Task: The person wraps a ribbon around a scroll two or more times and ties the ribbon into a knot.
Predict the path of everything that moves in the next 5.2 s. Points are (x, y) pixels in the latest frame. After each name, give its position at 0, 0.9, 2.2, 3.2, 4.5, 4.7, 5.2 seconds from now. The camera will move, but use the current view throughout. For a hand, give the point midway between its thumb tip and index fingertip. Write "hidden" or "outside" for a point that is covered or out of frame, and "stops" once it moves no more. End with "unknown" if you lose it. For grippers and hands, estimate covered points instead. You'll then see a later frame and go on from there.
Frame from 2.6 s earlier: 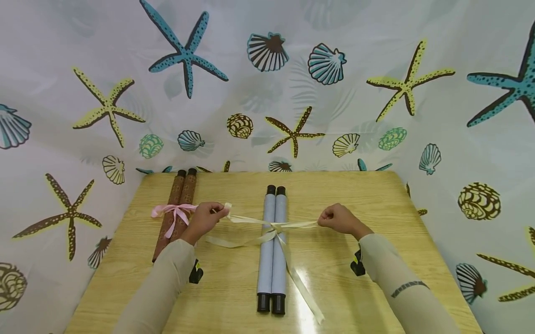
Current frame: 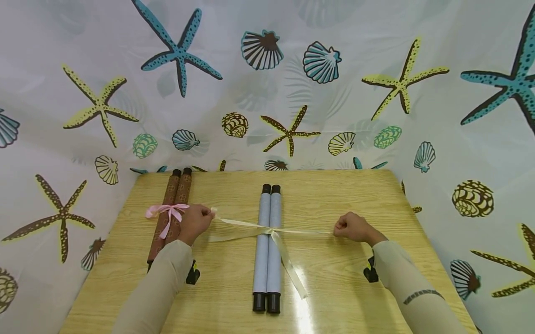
light blue scroll with black ends: (268, 248) (268, 248) (268, 248) (269, 248) (256, 232) (244, 225) (208, 212)
cream satin ribbon: (271, 231) (271, 231) (271, 231) (271, 231) (258, 216) (247, 210) (210, 197)
left hand: (216, 215) (216, 217) (237, 227) (264, 260) (250, 248) (239, 242) (204, 229)
right hand: (337, 229) (342, 232) (319, 240) (279, 270) (265, 256) (255, 250) (219, 236)

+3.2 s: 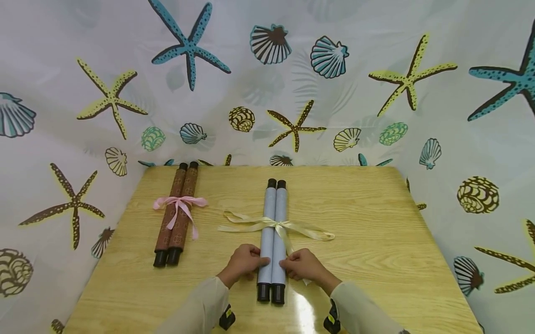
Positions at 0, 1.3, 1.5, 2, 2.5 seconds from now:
light blue scroll with black ends: (273, 240) (260, 225) (249, 217) (214, 204) hidden
cream satin ribbon: (275, 225) (263, 209) (253, 202) (217, 189) hidden
left hand: (268, 253) (255, 240) (244, 234) (210, 220) unknown
right hand: (283, 262) (270, 248) (259, 241) (225, 228) unknown

